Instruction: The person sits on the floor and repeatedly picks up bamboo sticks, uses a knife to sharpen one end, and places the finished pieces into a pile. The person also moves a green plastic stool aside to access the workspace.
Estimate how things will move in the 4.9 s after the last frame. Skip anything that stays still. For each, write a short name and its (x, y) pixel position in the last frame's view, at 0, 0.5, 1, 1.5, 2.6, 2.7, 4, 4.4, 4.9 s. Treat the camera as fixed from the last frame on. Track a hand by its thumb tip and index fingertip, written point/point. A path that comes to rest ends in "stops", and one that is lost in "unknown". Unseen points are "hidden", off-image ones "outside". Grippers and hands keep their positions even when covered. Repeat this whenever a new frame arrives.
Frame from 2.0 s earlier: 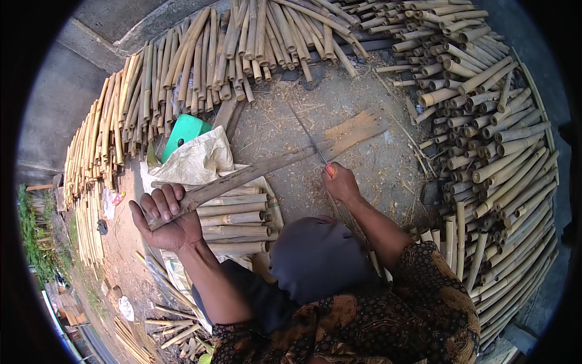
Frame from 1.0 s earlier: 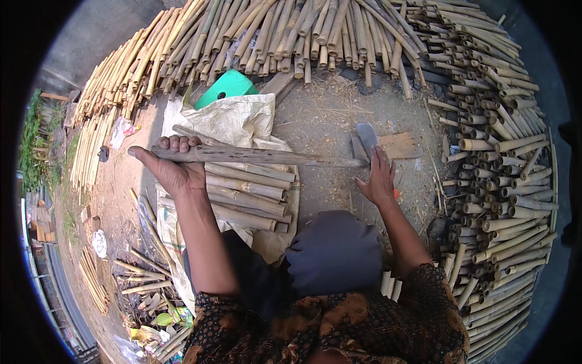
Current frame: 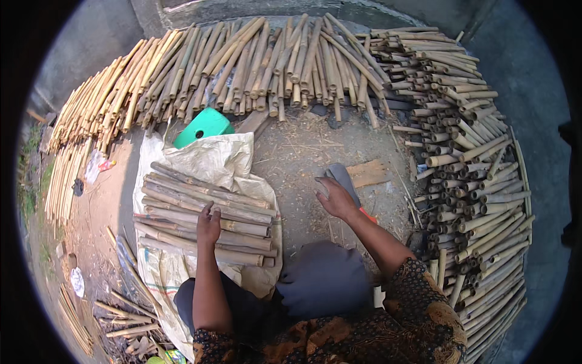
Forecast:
machete with red handle: (346, 187) (346, 187) (346, 187) (346, 187) (329, 175) (322, 170) (281, 129) (297, 119) (300, 119)
tan bamboo stick: (486, 147) (506, 146) (514, 155) (401, 106) (266, 152) (268, 153) (306, 152) (321, 151) (330, 156)
left hand: (218, 210)/(213, 203) (221, 221)/(217, 216) (220, 221)/(217, 217) (207, 165)/(209, 160) (192, 146)/(176, 135) (207, 150)/(191, 137) (273, 180)/(262, 155) (286, 175)/(277, 155) (294, 171)/(291, 151)
right hand: (318, 192)/(320, 178) (456, 154)/(464, 153) (430, 176)/(424, 175) (365, 204)/(369, 205) (337, 211)/(341, 208) (330, 209)/(333, 206) (316, 189)/(322, 186) (321, 184)/(327, 182) (321, 179)/(328, 179)

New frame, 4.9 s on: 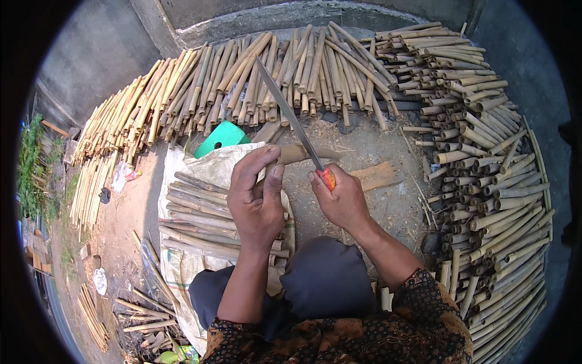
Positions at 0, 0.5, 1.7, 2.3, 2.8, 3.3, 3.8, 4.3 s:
machete with red handle: (296, 126) (299, 119) (312, 135) (279, 149) (312, 144) (276, 160) (316, 149) (362, 175)
tan bamboo stick: (300, 153) (298, 152) (301, 153) (309, 163) (305, 164) (304, 168) (309, 164) (304, 160)
left hand: (278, 169)/(274, 152) (280, 168)/(278, 151) (279, 167)/(268, 145) (271, 172)/(260, 149) (278, 178)/(265, 150) (275, 184)/(258, 161) (274, 189)/(266, 165) (273, 174)/(254, 149)
right hand: (311, 178)/(321, 178) (317, 181)/(328, 184) (328, 180)/(335, 183) (313, 194)/(321, 191) (321, 188)/(331, 187) (311, 200)/(321, 198) (325, 191)/(334, 190) (363, 201)/(369, 203)

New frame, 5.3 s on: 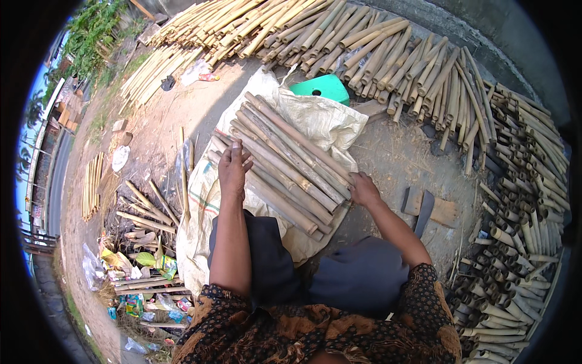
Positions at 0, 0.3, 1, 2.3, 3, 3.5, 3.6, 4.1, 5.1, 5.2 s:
machete with red handle: (425, 214) (425, 214) (425, 214) (425, 214) (413, 221) (435, 199) (434, 191) (434, 172) (509, 198) (531, 227)
tan bamboo stick: (303, 138) (326, 151) stops
thick yellow-brown bamboo stick: hidden hidden (529, 239) (444, 135) (405, 152) (428, 161) (429, 162) (450, 169) (460, 171) (462, 172)
left hand: (235, 142)/(240, 142) (242, 146)/(246, 145) (247, 148)/(246, 147) (354, 87)/(353, 82) (342, 68)/(344, 75) (381, 78)/(383, 80) (396, 83)/(389, 86) (436, 103)/(421, 105) (458, 123)/(442, 114) (460, 124)/(444, 115)
right hand: (351, 186)/(353, 174) (382, 192)/(389, 184) (521, 220)/(525, 227) (422, 238)/(431, 233) (398, 244)/(407, 246) (421, 236)/(420, 236) (424, 228)/(423, 230) (425, 206)/(425, 212) (458, 234)/(455, 233) (455, 232)/(452, 233)

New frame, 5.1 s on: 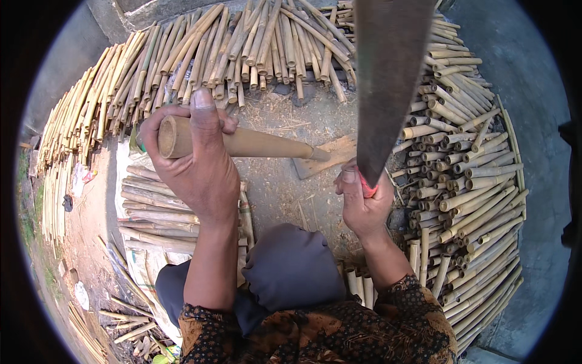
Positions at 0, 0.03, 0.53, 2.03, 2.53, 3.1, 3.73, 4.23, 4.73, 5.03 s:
machete with red handle: (386, 100) (436, 109) (460, 134) (334, 118) (349, 107) (345, 170) (330, 134) (319, 126) (304, 143) (299, 149)
thick yellow-brown bamboo stick: (250, 143) (252, 142) (263, 142) (281, 136) (286, 133) (164, 157) (260, 131) (256, 137) (244, 154) (228, 170)
left hand: (204, 104)/(184, 112) (207, 103)/(188, 111) (235, 98)/(209, 104) (234, 75)/(224, 90) (264, 76)/(242, 89) (307, 73)/(273, 85) (248, 73)/(223, 82) (219, 82)/(209, 90) (144, 138)/(161, 123) (104, 188)/(141, 156)
right hand: (342, 178)/(342, 176) (338, 177)/(340, 177) (348, 176)/(349, 177) (338, 186)/(343, 183) (338, 181)/(345, 177) (330, 169)/(337, 173) (337, 186)/(341, 188) (321, 178)/(325, 179) (314, 192)/(320, 192) (300, 185)/(307, 186)

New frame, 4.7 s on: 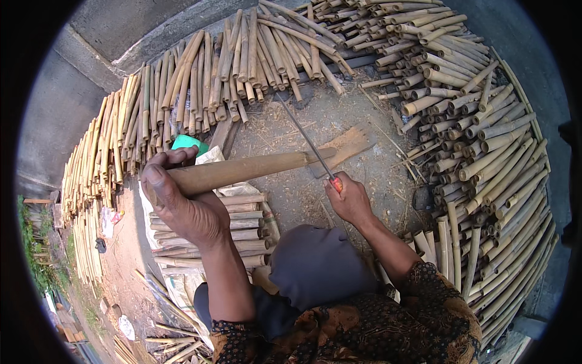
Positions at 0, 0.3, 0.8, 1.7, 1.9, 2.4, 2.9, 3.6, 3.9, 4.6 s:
machete with red handle: (309, 144) (306, 150) (276, 160) (303, 156) (302, 149) (306, 160) (317, 153) (339, 178) (339, 178) (349, 180)
thick yellow-brown bamboo stick: (246, 168) (237, 186) (243, 189) (244, 204) (246, 204) (253, 202) (252, 197) (198, 242) (221, 245) (221, 245)
left hand: (147, 176)/(161, 160) (125, 223)/(151, 191) (143, 219)/(168, 210) (144, 232)/(191, 240) (140, 253)/(179, 236) (144, 228)/(186, 240) (135, 238)/(179, 231) (126, 298)/(131, 278) (150, 216)/(159, 211) (194, 181)/(178, 164)
right hand: (329, 189)/(335, 188) (314, 185)/(321, 184) (309, 190)/(316, 187) (316, 187)/(323, 185) (316, 186)/(323, 185) (322, 190)/(329, 187) (331, 184)/(336, 181) (268, 238)/(262, 223) (276, 213)/(272, 199) (371, 208)/(378, 198)

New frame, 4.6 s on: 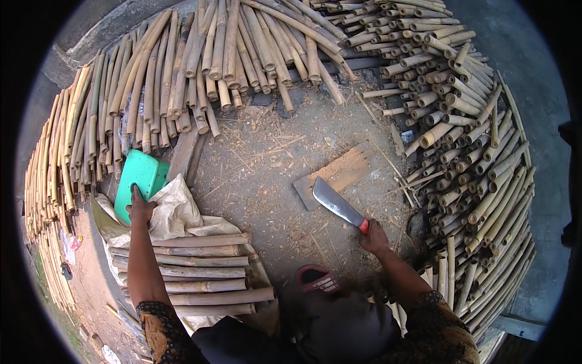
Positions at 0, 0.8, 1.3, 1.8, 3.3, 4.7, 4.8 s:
machete with red handle: (340, 206) (290, 214) (379, 155) (369, 136) (372, 103) (371, 86) (371, 86)
green plastic stool: (140, 185) (123, 180) (282, 163) (327, 221) (342, 156) hidden hidden
flat wooden chopping board: (335, 176) (353, 176) (386, 172) (384, 177) (384, 166) (384, 158) hidden
left hand: (154, 206)/(133, 184) (129, 185)/(107, 185) (278, 218)/(238, 178) (314, 229)/(299, 201) (240, 107)/(224, 117) outside outside
right hand: (362, 235)/(370, 223) (324, 215)/(321, 201) (380, 190)/(386, 182) (376, 169)/(391, 152) (374, 187)/(389, 163) (371, 172)/(389, 162) (371, 174)/(389, 164)

